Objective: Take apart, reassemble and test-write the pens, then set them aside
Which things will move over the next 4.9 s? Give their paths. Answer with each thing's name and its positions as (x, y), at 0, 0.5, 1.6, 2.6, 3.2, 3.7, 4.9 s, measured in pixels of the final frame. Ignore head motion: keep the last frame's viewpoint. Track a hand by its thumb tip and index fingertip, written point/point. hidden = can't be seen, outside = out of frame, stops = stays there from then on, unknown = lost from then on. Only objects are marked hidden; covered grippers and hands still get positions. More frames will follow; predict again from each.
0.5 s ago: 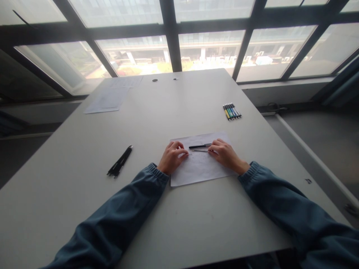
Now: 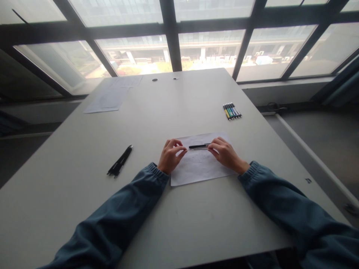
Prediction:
black pen (barrel): (201, 146) (201, 146) (201, 146) (201, 146) (201, 146) (201, 146) (212, 141)
thin ink refill: (201, 149) (200, 150) (199, 148) (199, 148) (198, 151) (197, 153) (187, 140)
small metal pen tip cone: (184, 151) (184, 151) (184, 151) (186, 147) (188, 151) (188, 152) (176, 142)
left hand: (187, 150)/(186, 150) (188, 152)/(188, 152) (182, 146)/(184, 144) (186, 149)/(187, 148) (190, 153)/(190, 152) (189, 153)/(191, 152) (176, 144)/(177, 143)
right hand: (209, 149)/(209, 152) (208, 150)/(207, 152) (208, 149)/(206, 151) (208, 149)/(206, 152) (206, 152)/(205, 155) (204, 156)/(203, 156) (216, 142)/(211, 141)

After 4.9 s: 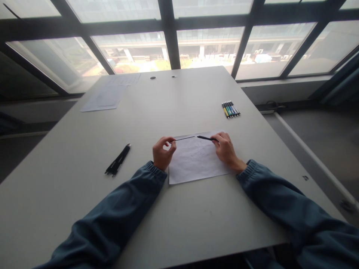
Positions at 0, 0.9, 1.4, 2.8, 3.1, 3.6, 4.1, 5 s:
black pen (barrel): (210, 139) (210, 138) (209, 139) (200, 145) stops
small metal pen tip cone: (173, 140) (173, 140) (175, 141) (185, 146) (185, 146) (185, 147) (184, 147) hidden
left hand: (174, 142)/(175, 141) (174, 142)/(174, 141) (175, 143)/(177, 142) (186, 148)/(184, 147) (186, 148)/(184, 147) (187, 149)/(184, 147) stops
right hand: (214, 141)/(209, 139) (215, 140)/(210, 138) (214, 140)/(210, 139) (207, 145)/(203, 145) (206, 145)/(203, 146) stops

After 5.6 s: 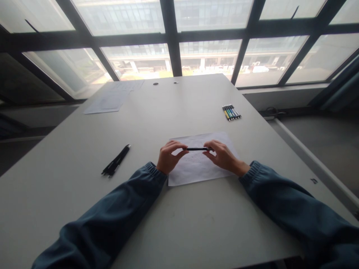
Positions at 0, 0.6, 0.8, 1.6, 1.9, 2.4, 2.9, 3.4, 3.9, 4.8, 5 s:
black pen (barrel): (200, 149) (199, 150) (199, 148) (200, 148) (199, 148) (199, 149) (199, 147) (198, 148) (199, 147) (194, 143) (192, 142)
left hand: (189, 152)/(187, 149) (189, 151)/(187, 148) (192, 155)/(186, 140) (187, 148)/(185, 150) (189, 151)/(188, 144) (186, 147)/(183, 155) (187, 149)/(187, 147) (185, 146)/(182, 154) (187, 148)/(186, 148) (179, 142)/(180, 143) (176, 139)/(178, 142)
right hand: (204, 153)/(204, 149) (205, 151)/(205, 152) (205, 151)/(205, 151) (205, 150)/(205, 150) (205, 150)/(205, 150) (205, 151)/(204, 151) (205, 150)/(205, 150) (204, 150)/(204, 150) (205, 149)/(204, 149) (207, 146)/(207, 142) (209, 145)/(207, 146)

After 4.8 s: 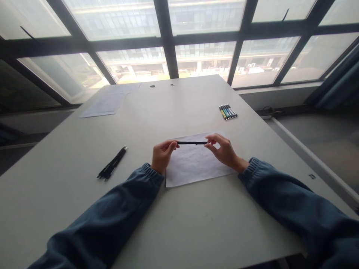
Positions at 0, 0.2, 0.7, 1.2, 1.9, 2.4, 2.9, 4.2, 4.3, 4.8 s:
black pen (barrel): (192, 143) (190, 142) (190, 144) (192, 145) (201, 146) (226, 134) (218, 140) (213, 145) (216, 143) (203, 150)
white sheet of paper: (199, 159) (199, 159) (199, 159) (199, 159) (199, 159) (199, 159) (205, 167) stops
left hand: (177, 142)/(178, 143) (174, 140)/(176, 142) (173, 140)/(176, 141) (176, 143)/(178, 143) (188, 156)/(188, 152) (181, 150)/(185, 148) (190, 162)/(193, 154) (190, 162)/(193, 153) (190, 162)/(193, 153) (191, 157)/(190, 151)
right hand: (205, 146)/(205, 141) (207, 144)/(205, 145) (206, 145)/(204, 147) (205, 148)/(208, 148) (203, 146)/(197, 142) (212, 130)/(215, 135) (202, 141)/(208, 146) (200, 147)/(206, 150) (201, 145)/(208, 149) (198, 151)/(197, 151)

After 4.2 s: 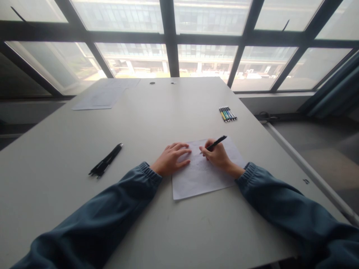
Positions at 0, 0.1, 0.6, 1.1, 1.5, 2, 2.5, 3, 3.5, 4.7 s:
black pen (barrel): (214, 145) (217, 143) (204, 149) (196, 143) (194, 142) (189, 142) (189, 142) (219, 120) (220, 125) (218, 115)
left hand: (189, 162)/(192, 153) (189, 161)/(192, 153) (191, 156)/(190, 151) (181, 146)/(179, 144) (181, 147)/(179, 144) (176, 141)/(173, 139) (176, 141)/(174, 139) (169, 139)/(174, 138) (170, 140)/(175, 141) (175, 141)/(179, 142)
right hand: (200, 147)/(206, 150) (201, 144)/(208, 149) (199, 151)/(197, 150) (214, 132)/(206, 138) (212, 135)/(207, 139) (202, 145)/(202, 144) (204, 145)/(202, 146) (229, 125)/(228, 126) (227, 132)/(227, 133) (223, 123)/(223, 124)

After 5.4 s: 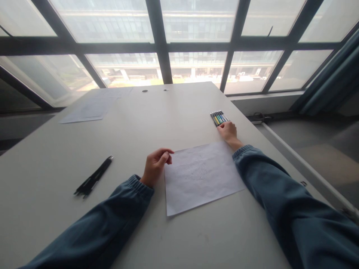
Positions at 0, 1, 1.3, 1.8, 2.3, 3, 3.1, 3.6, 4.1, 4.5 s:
left hand: (169, 153)/(174, 154) (170, 153)/(174, 154) (169, 153)/(174, 154) (170, 153)/(174, 154) (176, 159)/(179, 155) (180, 165)/(181, 158) (180, 165)/(181, 158) (168, 157)/(168, 155) (113, 160)/(107, 160) (111, 162)/(107, 161)
right hand: (219, 127)/(219, 128) (218, 127)/(219, 128) (219, 128)/(220, 129) (219, 127)/(220, 128) (222, 122)/(222, 125) (196, 161)/(193, 163) stops

